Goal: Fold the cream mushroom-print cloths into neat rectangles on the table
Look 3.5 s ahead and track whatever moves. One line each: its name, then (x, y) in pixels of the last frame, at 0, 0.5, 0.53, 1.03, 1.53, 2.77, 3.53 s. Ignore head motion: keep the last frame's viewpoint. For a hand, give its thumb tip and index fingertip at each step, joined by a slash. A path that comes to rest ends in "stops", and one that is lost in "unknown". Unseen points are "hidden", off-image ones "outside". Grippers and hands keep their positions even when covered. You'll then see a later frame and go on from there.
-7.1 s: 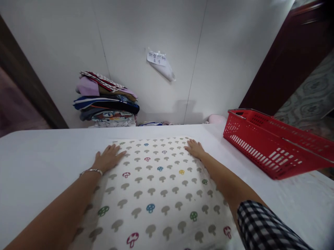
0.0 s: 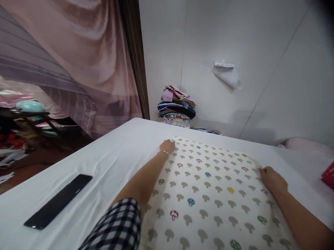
cream mushroom-print cloth: (205, 186) (203, 186) (203, 187) (200, 182) (200, 181) stops
left hand: (174, 142)/(170, 143) (175, 138)/(172, 140) (175, 137)/(172, 139) (178, 134)/(173, 135) (178, 133)/(174, 132) (183, 143)/(181, 138) (184, 143)/(181, 137)
right hand: (260, 169)/(261, 173) (259, 168)/(261, 172) (259, 167)/(260, 172) (259, 165)/(261, 167) (255, 160)/(256, 162) (254, 159)/(254, 160) (256, 158)/(255, 159)

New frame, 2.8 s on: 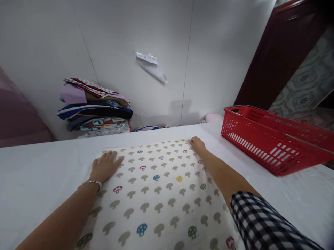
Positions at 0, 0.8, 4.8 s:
cream mushroom-print cloth: (153, 190) (153, 189) (154, 201)
right hand: (191, 142)/(191, 143) (192, 141)/(192, 141) (246, 219)/(248, 214)

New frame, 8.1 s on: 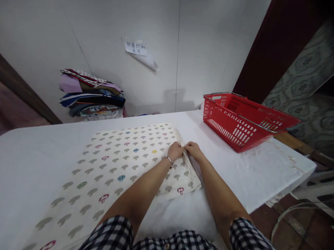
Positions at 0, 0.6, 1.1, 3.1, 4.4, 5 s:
left hand: (182, 150)/(182, 151) (182, 149)/(182, 149) (182, 149)/(184, 151) (81, 163)/(77, 165) (89, 149)/(87, 150) (87, 148)/(83, 151)

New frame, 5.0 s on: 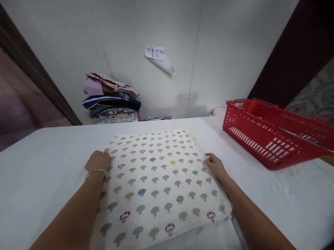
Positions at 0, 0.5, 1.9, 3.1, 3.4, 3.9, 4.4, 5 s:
cream mushroom-print cloth: (150, 172) (150, 172) (148, 168) (158, 174) (157, 174) (155, 174) (156, 175) (153, 179)
right hand: (206, 161)/(204, 156) (207, 161)/(204, 155) (187, 170)/(181, 170) (154, 144)/(155, 145) (155, 141)/(154, 142) (149, 145)/(148, 147) unknown

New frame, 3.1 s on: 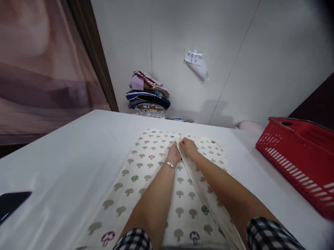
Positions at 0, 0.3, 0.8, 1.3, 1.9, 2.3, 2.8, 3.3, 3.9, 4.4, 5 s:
left hand: (177, 140)/(184, 139) (177, 141)/(182, 139) (171, 136)/(181, 138) (176, 139)/(180, 139) (178, 139)/(178, 141) (176, 141)/(174, 137) stops

